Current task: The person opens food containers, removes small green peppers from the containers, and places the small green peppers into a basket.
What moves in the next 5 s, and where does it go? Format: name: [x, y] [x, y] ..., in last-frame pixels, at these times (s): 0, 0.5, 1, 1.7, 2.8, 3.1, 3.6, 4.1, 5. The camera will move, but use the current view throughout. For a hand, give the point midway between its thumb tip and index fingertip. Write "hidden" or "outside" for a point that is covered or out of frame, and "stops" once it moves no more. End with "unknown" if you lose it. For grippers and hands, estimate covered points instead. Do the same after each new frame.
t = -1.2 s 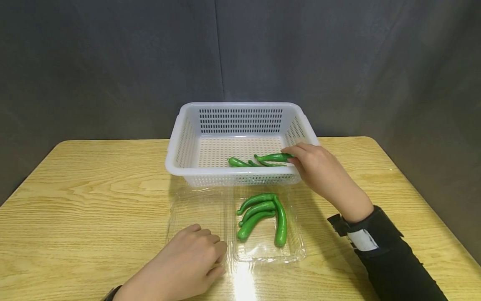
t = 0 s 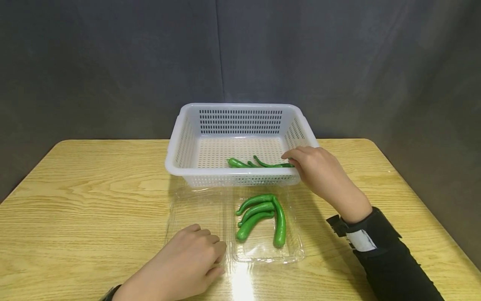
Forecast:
right hand: [287, 159] [285, 159] [283, 159] [276, 166] [263, 199] [266, 211] [266, 221] [265, 226] [273, 234]

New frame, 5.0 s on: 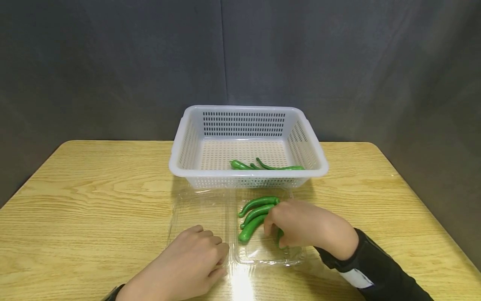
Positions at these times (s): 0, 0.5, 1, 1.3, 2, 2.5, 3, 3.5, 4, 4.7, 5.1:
long curved green pepper: [281, 234] [280, 234] [279, 233] [277, 232] [273, 229] [272, 229] [271, 225] [270, 217] [271, 207] [276, 184] [279, 175]
right hand: [275, 236] [278, 237] [279, 233] [278, 231] [271, 230] [272, 233] [268, 228] [267, 221] [264, 210] [265, 185] [268, 177]

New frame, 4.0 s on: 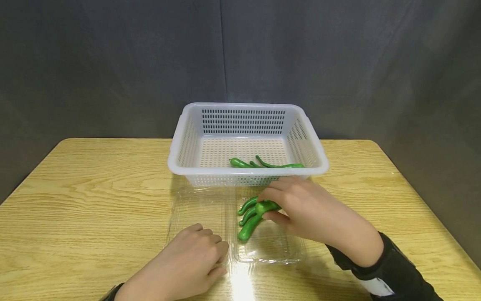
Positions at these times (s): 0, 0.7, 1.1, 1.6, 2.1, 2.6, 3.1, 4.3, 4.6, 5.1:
long curved green pepper: [271, 206] [276, 183] [279, 174] [283, 170] [287, 164] [291, 160] stops
right hand: [264, 208] [265, 184] [268, 176] [272, 170] [276, 165] [282, 161] [285, 159] stops

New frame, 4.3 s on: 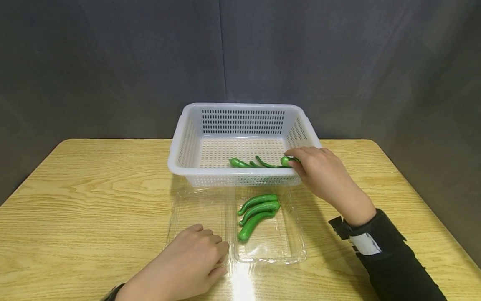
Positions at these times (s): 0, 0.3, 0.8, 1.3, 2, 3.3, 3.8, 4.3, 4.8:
long curved green pepper: [291, 161] [291, 161] [291, 161] [303, 163] stops
right hand: [286, 159] [286, 159] [285, 159] [285, 159] [270, 174] [256, 198] [255, 216] [258, 225] [259, 226]

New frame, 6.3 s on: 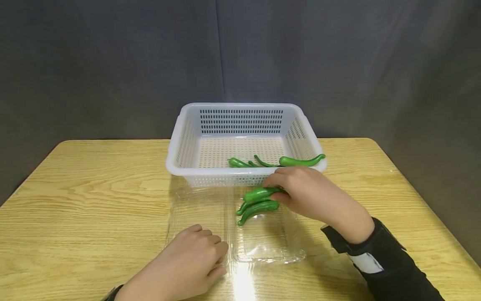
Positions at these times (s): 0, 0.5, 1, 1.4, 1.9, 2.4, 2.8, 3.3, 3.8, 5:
thick green pepper: [262, 193] [284, 164] [293, 159] [298, 155] [288, 157] stops
right hand: [270, 192] [288, 166] [297, 160] [300, 158] [301, 156] [301, 157] [298, 158] [286, 164] [277, 172] [264, 203]

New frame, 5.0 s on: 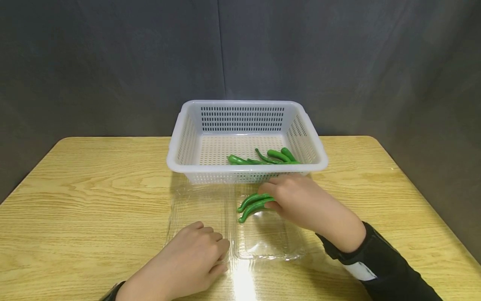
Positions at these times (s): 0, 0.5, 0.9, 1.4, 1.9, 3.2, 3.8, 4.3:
green pepper with hooked tip: [259, 205] [259, 205] [259, 205] [258, 207] [258, 212] [258, 211] [258, 200] [253, 188]
right hand: [265, 201] [263, 204] [263, 205] [262, 207] [262, 211] [261, 211] [258, 199] [253, 185]

